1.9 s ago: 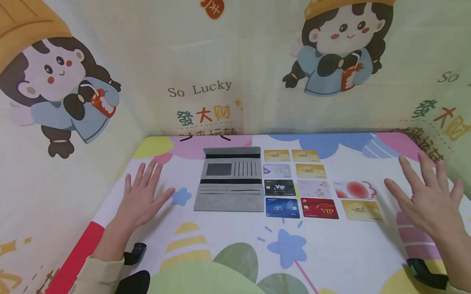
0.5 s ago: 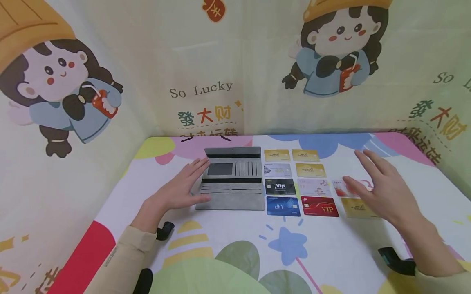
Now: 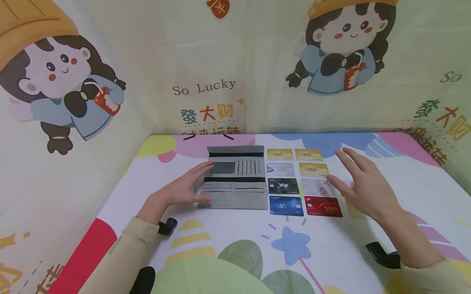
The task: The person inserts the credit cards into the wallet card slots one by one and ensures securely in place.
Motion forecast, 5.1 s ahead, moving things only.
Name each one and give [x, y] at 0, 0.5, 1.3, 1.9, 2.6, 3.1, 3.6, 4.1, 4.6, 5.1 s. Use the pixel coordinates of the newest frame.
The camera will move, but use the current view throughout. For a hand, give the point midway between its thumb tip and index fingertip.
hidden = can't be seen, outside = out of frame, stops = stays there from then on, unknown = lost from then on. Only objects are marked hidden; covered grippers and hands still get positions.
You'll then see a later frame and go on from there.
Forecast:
blue VIP card: [286, 206] [286, 206] [286, 206] [286, 206] [286, 206] [286, 206] [285, 204] [284, 203] [283, 205] [274, 195]
left hand: [211, 184] [209, 183] [210, 178] [217, 176] [214, 182] [212, 184] stops
right hand: [335, 165] [316, 169] [300, 177] [298, 180] [286, 194] [282, 203] [283, 206] [282, 204] [282, 199] [275, 187]

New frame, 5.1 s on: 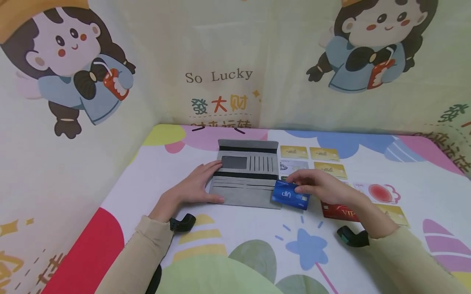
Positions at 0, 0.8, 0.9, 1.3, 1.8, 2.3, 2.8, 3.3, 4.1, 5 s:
blue VIP card: [290, 195] [255, 174] [251, 174] [241, 175] [232, 178] [230, 181] [230, 183] [229, 186] stops
right hand: [291, 188] [255, 167] [251, 167] [241, 168] [230, 170] [227, 175] [226, 177] [225, 183] stops

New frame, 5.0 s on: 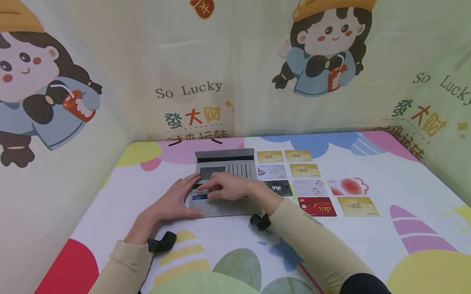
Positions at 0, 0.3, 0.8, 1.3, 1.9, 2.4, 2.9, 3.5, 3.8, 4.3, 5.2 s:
right hand: [201, 194] [206, 187] [214, 176] [223, 175] [240, 172] [255, 171] [267, 170] [270, 179] [271, 184] [273, 190] [271, 186]

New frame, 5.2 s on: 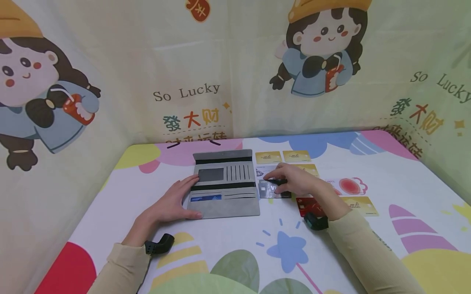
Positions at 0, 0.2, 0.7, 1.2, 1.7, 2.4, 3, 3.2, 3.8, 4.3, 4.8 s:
black VIP card: [275, 189] [275, 189] [275, 189] [267, 180] [257, 176] [238, 178] [221, 181] [217, 181] [206, 186] stops
right hand: [269, 187] [271, 184] [271, 182] [266, 172] [255, 168] [235, 170] [218, 172] [213, 173] [202, 178] stops

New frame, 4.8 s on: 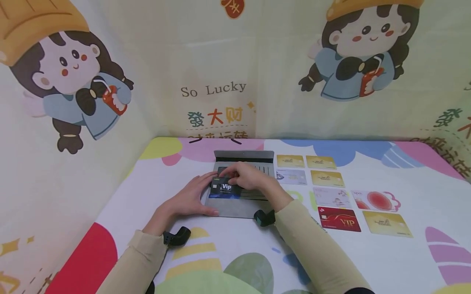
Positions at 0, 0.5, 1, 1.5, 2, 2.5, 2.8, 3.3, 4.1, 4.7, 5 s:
right hand: [223, 180] [223, 179] [224, 182] [221, 186] [220, 189] [220, 191] [220, 192] [220, 192] [222, 190] [220, 191] [219, 186]

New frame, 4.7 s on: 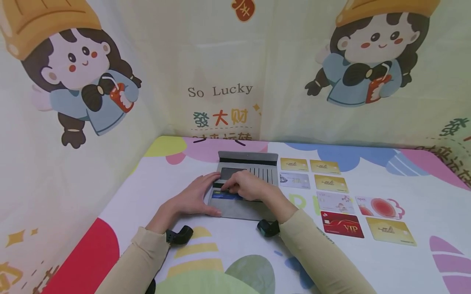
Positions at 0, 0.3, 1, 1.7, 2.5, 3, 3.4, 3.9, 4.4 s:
right hand: [224, 191] [224, 187] [245, 178] [272, 180] [298, 186] [312, 197] [323, 210] [337, 224] [340, 229]

